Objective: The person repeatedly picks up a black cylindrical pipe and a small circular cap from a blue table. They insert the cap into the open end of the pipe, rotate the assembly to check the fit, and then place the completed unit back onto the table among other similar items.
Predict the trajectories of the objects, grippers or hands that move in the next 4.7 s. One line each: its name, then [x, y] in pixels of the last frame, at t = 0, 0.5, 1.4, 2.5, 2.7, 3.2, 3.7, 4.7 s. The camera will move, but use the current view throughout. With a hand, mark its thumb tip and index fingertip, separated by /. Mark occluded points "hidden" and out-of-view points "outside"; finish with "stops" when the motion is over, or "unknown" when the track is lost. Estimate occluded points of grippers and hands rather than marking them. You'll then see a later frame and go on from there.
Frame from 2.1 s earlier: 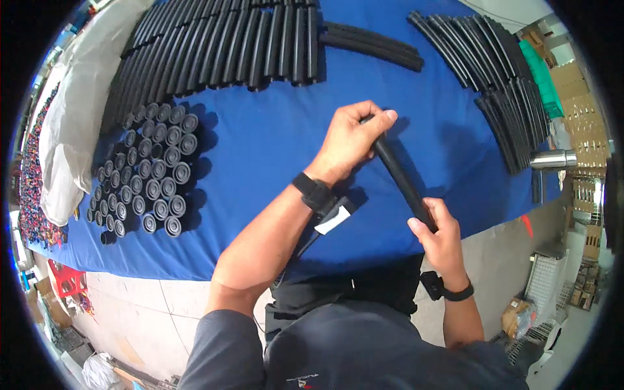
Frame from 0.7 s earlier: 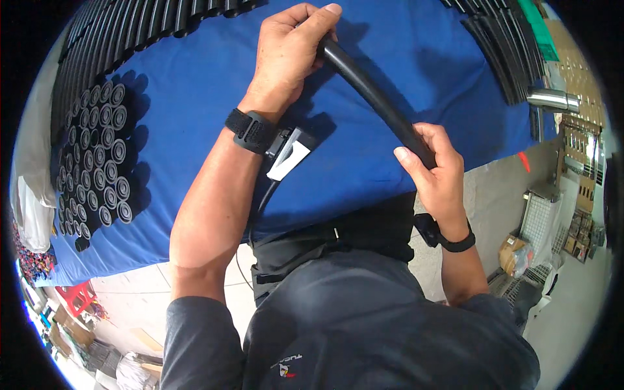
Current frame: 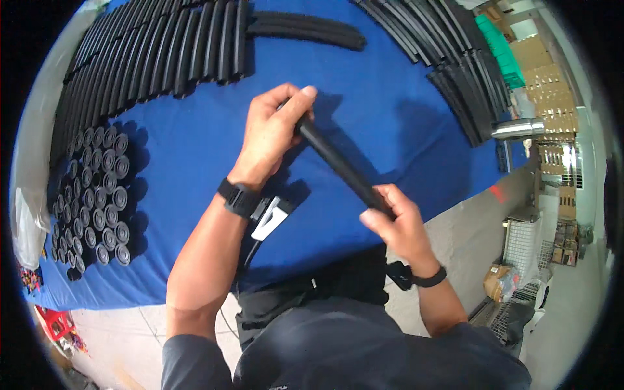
black cylindrical pipe: [346, 168] [338, 168] [340, 170] [336, 167] [338, 168] [337, 164] [356, 130] [371, 23]
small round black cap: [297, 119] [287, 124] [283, 125] [281, 126] [283, 126] [283, 118] [316, 81] [347, 3]
left hand: [308, 89]/[306, 114] [303, 93]/[300, 115] [298, 95]/[295, 115] [296, 95]/[293, 114] [298, 96]/[296, 114] [302, 98]/[299, 111] [317, 109]/[303, 76] [329, 116]/[332, 107]
right hand: [364, 207]/[369, 200] [366, 204]/[368, 202] [366, 203]/[370, 200] [368, 197]/[366, 202] [365, 202]/[366, 195] [371, 196]/[364, 203] [389, 158]/[380, 164] [384, 42]/[393, 38]

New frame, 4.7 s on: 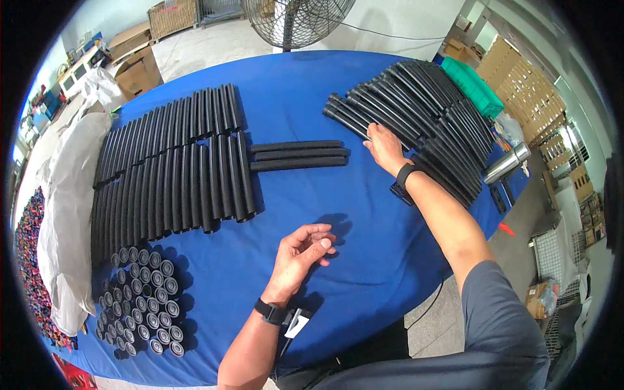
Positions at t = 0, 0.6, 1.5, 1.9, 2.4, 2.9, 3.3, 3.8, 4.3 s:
black cylindrical pipe: [299, 163] [293, 175] [370, 218] [373, 228] [371, 229] [373, 229] [369, 227] [358, 238] [366, 284]
small round black cap: [176, 348] [176, 348] [176, 348] [176, 348] [171, 346] [180, 342] [289, 243] [305, 264] [324, 303]
left hand: [328, 240]/[330, 228] [327, 236]/[331, 229] [320, 228]/[319, 243] [231, 305]/[225, 305] [184, 341]/[160, 346] [195, 340]/[172, 332] [266, 224]/[291, 237] [315, 244]/[322, 235] [343, 302]/[369, 272]
right hand: [367, 142]/[373, 135] [324, 184]/[321, 158] [381, 221]/[363, 219] [382, 230]/[366, 230] [379, 232]/[364, 232] [380, 232]/[365, 230] [377, 232]/[363, 232] [370, 257]/[359, 246] [371, 290]/[378, 270]

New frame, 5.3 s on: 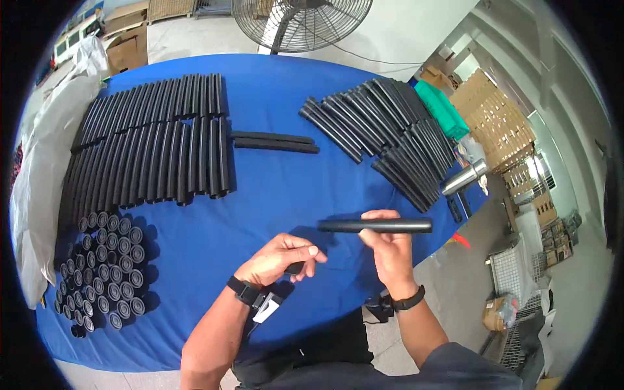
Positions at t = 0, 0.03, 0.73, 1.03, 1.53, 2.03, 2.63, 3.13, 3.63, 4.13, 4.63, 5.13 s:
black cylindrical pipe: [376, 226] [370, 225] [331, 245] [334, 257] [334, 258] [332, 252] [332, 248] [339, 244] [336, 247] [338, 246] [299, 271] [294, 268]
small round black cap: [294, 267] [295, 268] [294, 269] [293, 274] [293, 274] [292, 273] [293, 271] [288, 229] [286, 233] [275, 227] [265, 219] [259, 223]
left hand: [314, 253]/[325, 250] [316, 253]/[327, 247] [316, 259]/[329, 237] [313, 265]/[333, 242] [313, 269]/[333, 248] [312, 267]/[328, 244] [314, 263]/[331, 240] [277, 212]/[289, 204] [271, 205]/[292, 220] [253, 201]/[279, 216] [240, 195]/[271, 209] [242, 198]/[263, 217]
right hand: [363, 232]/[367, 223] [367, 229]/[369, 221] [336, 254]/[349, 237] [344, 270]/[342, 251] [345, 269]/[341, 256] [339, 260]/[342, 244] [341, 256]/[339, 236] [345, 245]/[336, 255] [339, 251]/[333, 258] [347, 254]/[332, 258] [315, 276]/[296, 280] [309, 278]/[300, 283]

